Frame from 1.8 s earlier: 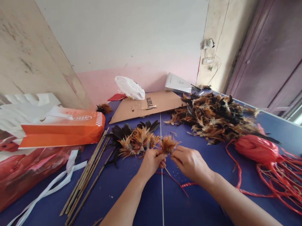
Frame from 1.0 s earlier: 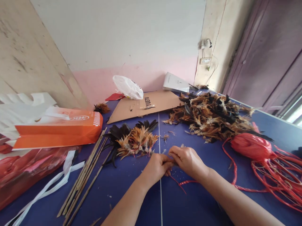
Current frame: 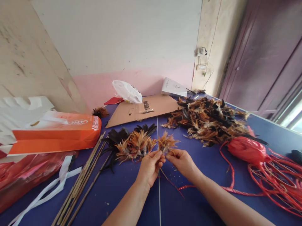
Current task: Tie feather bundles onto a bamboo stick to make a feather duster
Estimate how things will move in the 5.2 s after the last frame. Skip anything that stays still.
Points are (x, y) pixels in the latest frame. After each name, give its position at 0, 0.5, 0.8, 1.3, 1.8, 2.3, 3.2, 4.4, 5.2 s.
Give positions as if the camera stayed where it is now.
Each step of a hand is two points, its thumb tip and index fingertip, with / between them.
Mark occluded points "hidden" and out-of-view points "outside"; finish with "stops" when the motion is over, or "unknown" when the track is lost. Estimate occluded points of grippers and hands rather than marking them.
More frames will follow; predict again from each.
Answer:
small brown feather bundle: (166, 144) (170, 155) (180, 168) (171, 148) (171, 148) (169, 147) (174, 147) (166, 152) (166, 152)
left hand: (163, 152)/(162, 153) (169, 157)/(171, 161) (175, 166)/(175, 170) (164, 153)/(164, 154) (166, 154)/(166, 154) (164, 154)/(164, 155) (168, 162)/(167, 166) (170, 165)/(170, 163) (170, 164)/(168, 164)
right hand: (166, 155)/(169, 161) (170, 159)/(168, 163) (175, 158)/(175, 162) (167, 151)/(170, 158) (167, 157)/(165, 161) (165, 156)/(163, 159) (172, 152)/(176, 156) (172, 162)/(170, 164) (172, 161)/(167, 163)

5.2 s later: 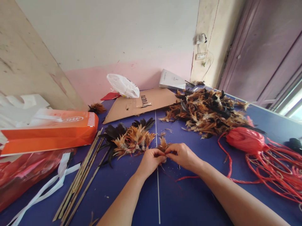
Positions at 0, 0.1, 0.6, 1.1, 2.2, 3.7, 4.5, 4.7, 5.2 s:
small brown feather bundle: (163, 146) (164, 146) (163, 146) (162, 146) (166, 152) (165, 149) (165, 146) (165, 142) (163, 145)
left hand: (167, 157)/(166, 157) (167, 157)/(166, 157) (167, 156)/(166, 157) (165, 155)/(163, 154) (165, 155)/(167, 157) (161, 154)/(161, 157) (164, 152)/(161, 152) (162, 152)/(159, 148) (166, 152)/(165, 151)
right hand: (169, 155)/(164, 157) (169, 154)/(165, 157) (167, 153)/(165, 154) (167, 155)/(167, 158) (169, 158)/(166, 157) (170, 155)/(170, 158) (168, 154)/(167, 157) (168, 149)/(168, 149) (165, 150)/(163, 146)

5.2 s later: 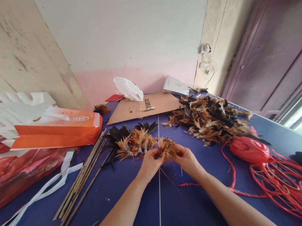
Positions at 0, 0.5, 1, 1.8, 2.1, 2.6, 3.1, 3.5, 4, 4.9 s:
small brown feather bundle: (167, 149) (168, 151) (167, 148) (154, 143) (158, 145) stops
short thin red string: (172, 182) (172, 182) (172, 182) (165, 174) (168, 163) (171, 160) (174, 165) (180, 173) (175, 180) (176, 182)
small loose feather tuft: hidden hidden hidden hidden hidden hidden hidden hidden (201, 143) (189, 156)
left hand: (169, 157)/(168, 155) (169, 157)/(171, 153) (169, 158)/(168, 160) (147, 145)/(144, 139) (163, 153)/(166, 150) (169, 160)/(173, 157) (172, 163)/(174, 166) (176, 164)/(174, 168) (172, 164)/(177, 164) (172, 158)/(171, 168)
right hand: (168, 155)/(167, 151) (169, 157)/(167, 156) (169, 156)/(167, 154) (171, 176)/(169, 177) (172, 164)/(170, 166) (172, 160)/(171, 161) (180, 153)/(179, 154) (209, 144)/(204, 145) (205, 145)/(201, 145) (191, 153)/(186, 148)

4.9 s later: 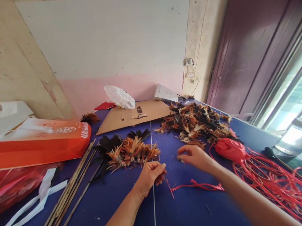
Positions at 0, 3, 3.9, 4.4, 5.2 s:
thin bamboo stick: hidden hidden (73, 185) (81, 192) (141, 148)
left hand: (165, 164)/(164, 174) (167, 167)/(163, 176) (83, 198)/(84, 198) (85, 194)/(86, 196) (149, 159)/(149, 157)
right hand: (182, 157)/(178, 153) (256, 127)/(253, 136) (184, 173)/(181, 167) (184, 169)/(182, 166) (166, 186)/(167, 192)

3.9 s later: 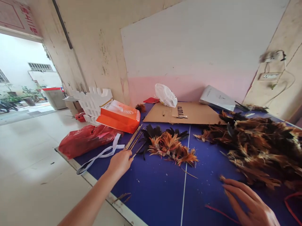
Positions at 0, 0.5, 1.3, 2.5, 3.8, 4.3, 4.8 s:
thin bamboo stick: (130, 148) (137, 154) (183, 144) (165, 151) (186, 185) (186, 186) (185, 182)
left hand: (133, 160)/(133, 160) (139, 157)/(138, 159) (192, 158)/(190, 156) (178, 122)/(178, 123) (201, 174)/(204, 172) (204, 176)/(205, 173) (201, 174)/(202, 170)
right hand: (228, 197)/(224, 188) (230, 192)/(226, 187) (202, 194)/(201, 200) unknown

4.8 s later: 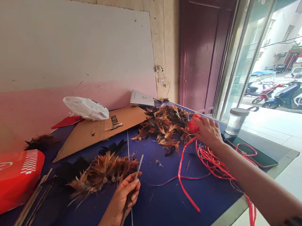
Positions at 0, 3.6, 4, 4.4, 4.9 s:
thin bamboo stick: (127, 204) hidden (190, 192) (173, 189) (153, 200)
ball of red plastic twine: (196, 125) (213, 132) stops
tangled loose red twine: (217, 162) (235, 154) (242, 157) (248, 153) (244, 166)
right hand: (195, 131)/(194, 119) (206, 159)/(202, 159) (204, 162)/(199, 162) (203, 159)/(198, 161) (201, 158)/(193, 144)

